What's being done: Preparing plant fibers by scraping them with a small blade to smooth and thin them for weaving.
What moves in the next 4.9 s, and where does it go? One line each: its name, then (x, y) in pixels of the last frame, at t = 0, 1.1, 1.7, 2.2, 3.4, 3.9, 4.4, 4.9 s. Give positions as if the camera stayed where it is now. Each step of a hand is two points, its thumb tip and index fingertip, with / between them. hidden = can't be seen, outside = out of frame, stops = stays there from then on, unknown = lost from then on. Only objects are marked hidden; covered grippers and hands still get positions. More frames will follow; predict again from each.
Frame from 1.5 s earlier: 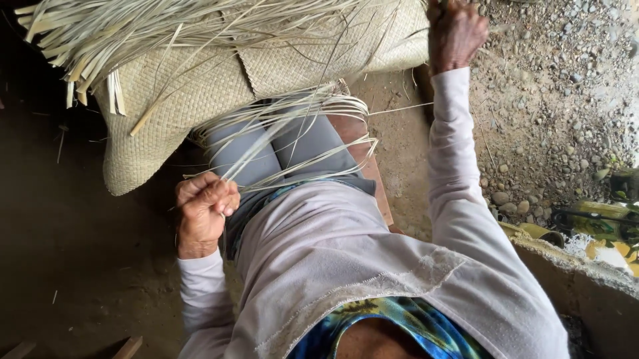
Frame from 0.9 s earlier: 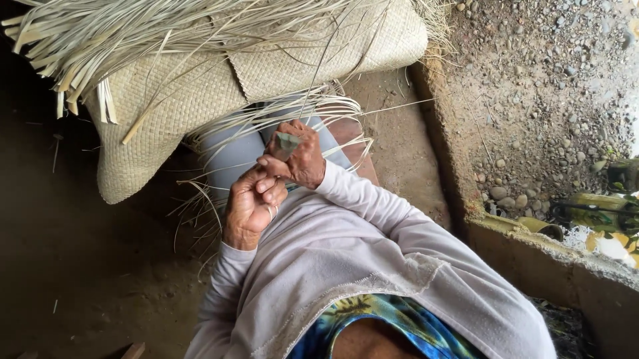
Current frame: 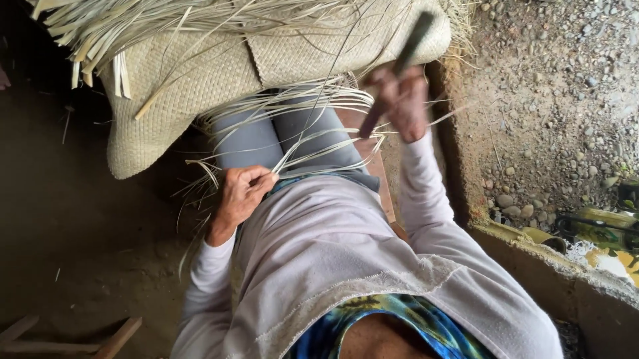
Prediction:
flat bamboo scraping blade: (395, 74) (339, 70) (321, 120) (339, 121) (338, 121) (347, 117) (397, 102) (370, 106)
thin pale fiber strips: (288, 160) (274, 129) (276, 131) (299, 141) (303, 134) (304, 139) (286, 154) (275, 153)
left hand: (275, 177)/(272, 184) (237, 166)/(233, 179) (273, 145)/(277, 155) (298, 152)/(300, 163) (304, 143)/(302, 158) (296, 159)/(296, 169) (258, 179)/(257, 187) (261, 168)/(261, 179)
right hand: (387, 114)/(386, 82) (326, 72)/(347, 92) (299, 131)/(301, 138) (311, 131)/(312, 133) (309, 132)/(314, 134) (322, 116)/(327, 119) (382, 89)/(386, 96) (349, 112)/(340, 124)

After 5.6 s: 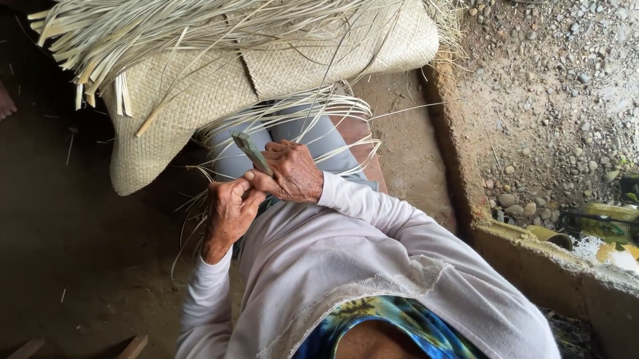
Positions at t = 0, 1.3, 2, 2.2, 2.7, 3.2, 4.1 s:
flat bamboo scraping blade: (260, 163) (322, 139) (304, 146) (312, 128) (390, 76) (323, 175) (454, 41)
thin pale fiber strips: (250, 182) (291, 170) (285, 171) (293, 166) (252, 169) (301, 160) (280, 138)
left hand: (263, 186)/(256, 198) (274, 169)/(282, 170) (280, 170)/(283, 174) (279, 173)/(288, 176) (178, 217)/(180, 214) (296, 161)/(298, 168) (278, 158)/(279, 168)
right hand: (247, 177)/(274, 178) (298, 150)/(301, 142) (283, 154)/(294, 157) (294, 131)/(309, 142) (375, 71)/(378, 94) (299, 158)/(311, 159) (427, 24)/(400, 20)

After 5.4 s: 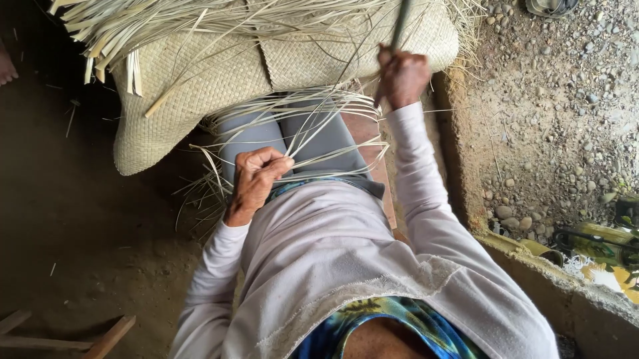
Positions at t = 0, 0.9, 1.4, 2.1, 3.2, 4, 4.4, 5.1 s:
flat bamboo scraping blade: (393, 48) (286, 132) (432, 41) (321, 166) (526, 44) (286, 118) (400, 64) (309, 162)
thin pale fiber strips: (308, 135) (285, 162) (321, 156) (288, 188) (292, 173) (283, 166) (283, 160) (279, 181)
left hand: (290, 162)/(288, 172) (297, 161)/(291, 170) (281, 190)/(274, 199) (284, 170)/(284, 175) (231, 242)/(228, 246) (284, 174)/(280, 189) (241, 214)/(230, 215) (272, 160)/(278, 165)
right hand: (384, 43)/(389, 54) (277, 140)/(299, 147) (425, 38)/(428, 55) (281, 176)/(292, 167) (527, 36)/(504, 59) (274, 126)/(301, 142) (391, 67)/(396, 84) (275, 169)/(266, 153)

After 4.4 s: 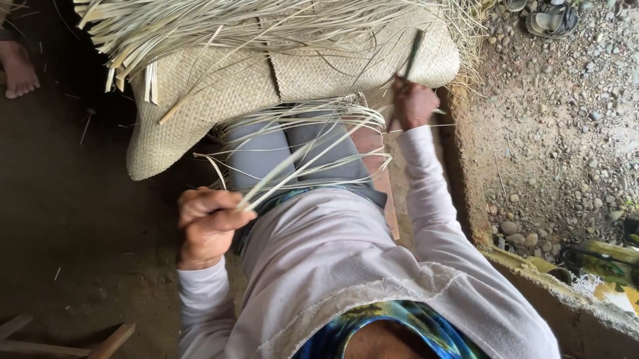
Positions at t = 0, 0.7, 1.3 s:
flat bamboo scraping blade: (405, 78) (316, 169) (437, 66)
thin pale fiber strips: (290, 168) (287, 187) (227, 205)
left hand: (249, 218)/(239, 218) (280, 167)/(286, 172) (191, 234)/(165, 223)
right hand: (396, 81)/(401, 97) (284, 175)/(275, 159) (429, 56)/(418, 75)

